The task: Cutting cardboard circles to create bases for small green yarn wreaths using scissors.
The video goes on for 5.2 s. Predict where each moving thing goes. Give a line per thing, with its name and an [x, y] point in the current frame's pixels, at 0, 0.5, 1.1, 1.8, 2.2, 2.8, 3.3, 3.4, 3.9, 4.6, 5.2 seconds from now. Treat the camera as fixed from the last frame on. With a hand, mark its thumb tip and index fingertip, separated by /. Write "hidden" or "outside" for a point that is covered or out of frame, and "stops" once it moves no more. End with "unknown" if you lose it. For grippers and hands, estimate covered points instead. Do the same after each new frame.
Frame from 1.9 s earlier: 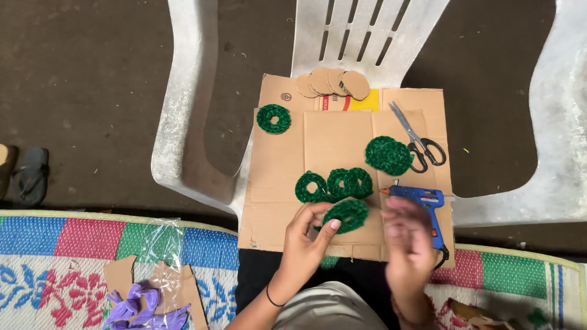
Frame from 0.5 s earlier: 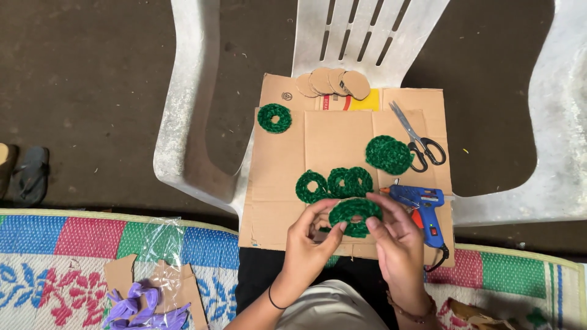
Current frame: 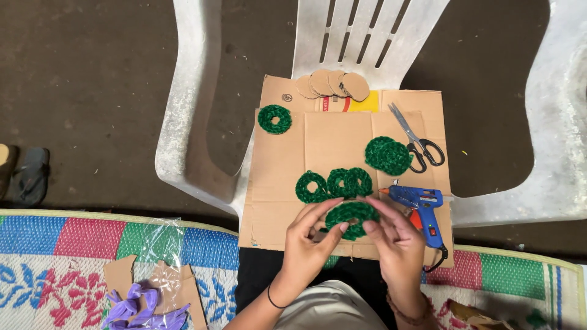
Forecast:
green yarn wreath with cardboard backing: [351, 219] [350, 222] [307, 207] [301, 208] [308, 205] [322, 216] [322, 218] [322, 219] [321, 224] [320, 228] [318, 233]
black-handled scissors: [414, 138] [414, 138] [414, 138] [425, 134] [428, 189] [357, 232] [356, 239] [356, 240] [355, 242] [354, 248] [351, 250]
left hand: [345, 228]/[341, 203] [339, 227]/[336, 211] [304, 203]/[296, 186] [298, 203]/[297, 189] [314, 205]/[305, 188] [334, 222]/[314, 195] [334, 225]/[315, 195] [334, 225]/[315, 195] [333, 232]/[322, 202] [330, 240]/[322, 209] [328, 245]/[326, 215]
right hand: [364, 227]/[371, 200] [357, 232]/[363, 201] [436, 160]/[443, 140] [435, 155]/[441, 154] [406, 228]/[408, 197] [357, 282]/[346, 239] [362, 293]/[347, 255] [361, 294]/[348, 257] [345, 303]/[353, 263] [353, 283]/[350, 269] [356, 284]/[352, 275]

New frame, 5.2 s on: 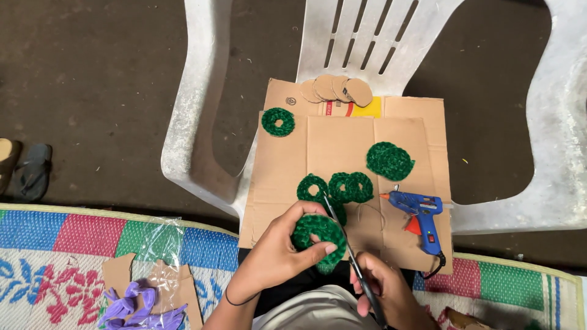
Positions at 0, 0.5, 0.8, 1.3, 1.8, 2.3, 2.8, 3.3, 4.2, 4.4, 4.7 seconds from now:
green yarn wreath with cardboard backing: [318, 238] [324, 247] [323, 246] [337, 235] [343, 244] [339, 245] [341, 249] [353, 238] [328, 230] stops
black-handled scissors: [351, 256] [352, 259] [351, 257] [365, 250] [370, 259] [373, 255] [382, 255] [422, 254] [359, 254] stops
left hand: [328, 250]/[327, 220] [331, 260]/[332, 230] [330, 259]/[330, 227] [339, 246]/[335, 229] [342, 255]/[337, 242] [338, 255]/[335, 239] [341, 257]/[347, 230] [358, 258]/[346, 221] [339, 238]/[322, 200] stops
right hand: [356, 291]/[352, 281] [352, 301]/[348, 284] [351, 290]/[348, 280] [372, 307]/[347, 250] [381, 312]/[346, 251] [371, 313]/[363, 280] [369, 292]/[367, 254] [373, 256]/[388, 244] [361, 302]/[341, 260] [363, 304]/[340, 263] [361, 306]/[343, 271]

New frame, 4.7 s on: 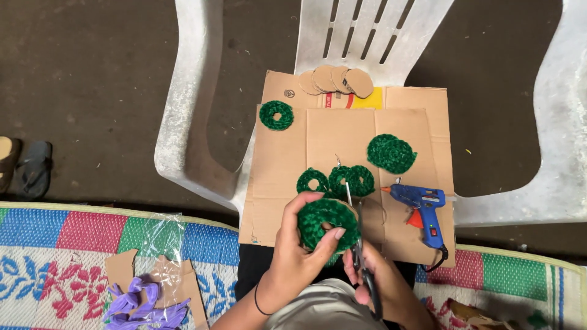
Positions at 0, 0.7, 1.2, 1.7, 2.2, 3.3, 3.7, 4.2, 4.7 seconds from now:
green yarn wreath with cardboard backing: [328, 225] [330, 230] [333, 236] [333, 243] [331, 247] [332, 254] [327, 259] [327, 223] [337, 236]
black-handled scissors: [360, 248] [361, 250] [362, 255] [364, 259] [362, 259] [362, 264] [361, 264] [406, 231] [412, 222]
left hand: [338, 235]/[319, 195] [339, 240]/[321, 198] [340, 249]/[327, 205] [337, 257]/[329, 212] [333, 262]/[328, 217] [334, 270]/[326, 207] [329, 275]/[323, 207] [337, 236]/[318, 192] [344, 246]/[334, 204]
right hand: [360, 298]/[343, 264] [352, 303]/[351, 272] [358, 304]/[353, 278] [354, 308]/[349, 270] [353, 287]/[351, 279] [355, 284]/[341, 275] [359, 283]/[358, 289] [362, 252]/[362, 239] [371, 255]/[376, 253]

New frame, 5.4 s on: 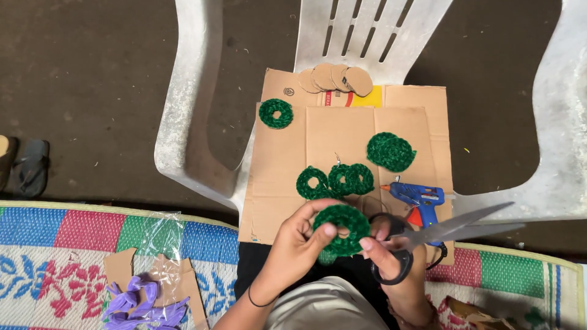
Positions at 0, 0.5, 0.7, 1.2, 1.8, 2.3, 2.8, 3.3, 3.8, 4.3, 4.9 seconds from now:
green yarn wreath with cardboard backing: [341, 230] [348, 228] [345, 229] [352, 222] [347, 224] [336, 229] [337, 227] [326, 212] [332, 217] [334, 218] [330, 227]
black-handled scissors: [418, 238] [417, 229] [412, 234] [420, 230] [410, 227] [409, 229] [413, 233] [420, 237] [417, 248] [421, 245] [416, 234]
left hand: [336, 230]/[340, 206] [343, 235]/[347, 217] [343, 231]/[345, 222] [345, 237]/[344, 224] [341, 231]/[338, 199] [336, 224]/[335, 208] [334, 223]/[332, 207] [333, 222]/[322, 195] [341, 229]/[327, 199] [344, 231]/[330, 201] [342, 236]/[331, 208]
right hand: [365, 245]/[378, 238] [365, 244]/[370, 240] [361, 240]/[375, 248] [368, 236]/[380, 229] [367, 240]/[377, 246] [362, 246]/[369, 231] [361, 239]/[375, 254] [367, 239]/[385, 247] [364, 241]/[384, 246] [363, 236]/[382, 238] [364, 241]/[382, 253]

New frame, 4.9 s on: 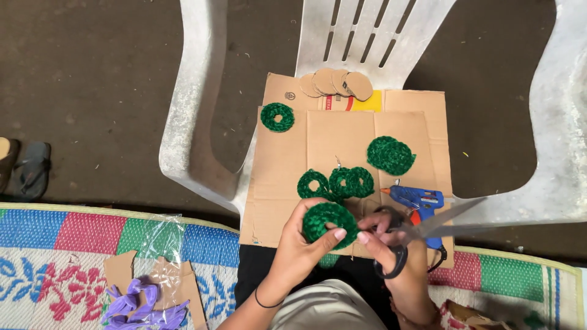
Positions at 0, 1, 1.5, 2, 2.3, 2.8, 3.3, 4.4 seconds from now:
green yarn wreath with cardboard backing: [330, 226] [332, 231] [343, 221] [350, 217] [346, 219] [340, 225] [336, 228] [354, 228]
black-handled scissors: [415, 233] [406, 228] [424, 237] [423, 233] [423, 232] [411, 237] [410, 239] [427, 224]
left hand: [342, 235]/[331, 207] [345, 235]/[338, 214] [354, 241]/[352, 207] [350, 234]/[341, 202] [333, 218]/[337, 203] [330, 217]/[334, 209] [348, 234]/[345, 212] [368, 260]/[338, 196]
right hand: [363, 240]/[382, 252] [358, 246]/[374, 241] [372, 241]/[379, 257] [369, 239]/[391, 237] [369, 240]/[388, 238] [361, 243]/[378, 242] [357, 246]/[376, 244] [378, 242]/[386, 237]

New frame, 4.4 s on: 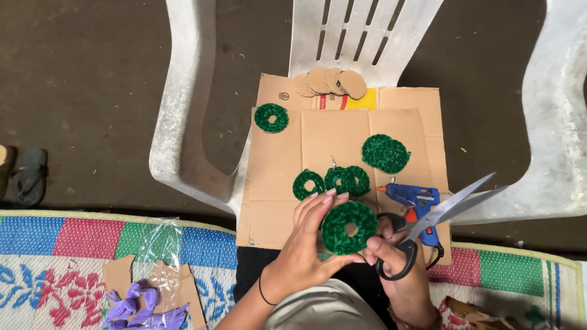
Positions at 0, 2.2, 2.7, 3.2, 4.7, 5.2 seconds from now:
green yarn wreath with cardboard backing: [349, 229] [297, 126] [295, 124] [298, 110] stops
black-handled scissors: [423, 225] hidden hidden [458, 237] [406, 259] hidden
left hand: [363, 262]/[332, 197] [312, 153]/[282, 122] [310, 152]/[276, 121] [307, 166]/[289, 142] [348, 110]/[355, 95] [357, 104]/[343, 67]

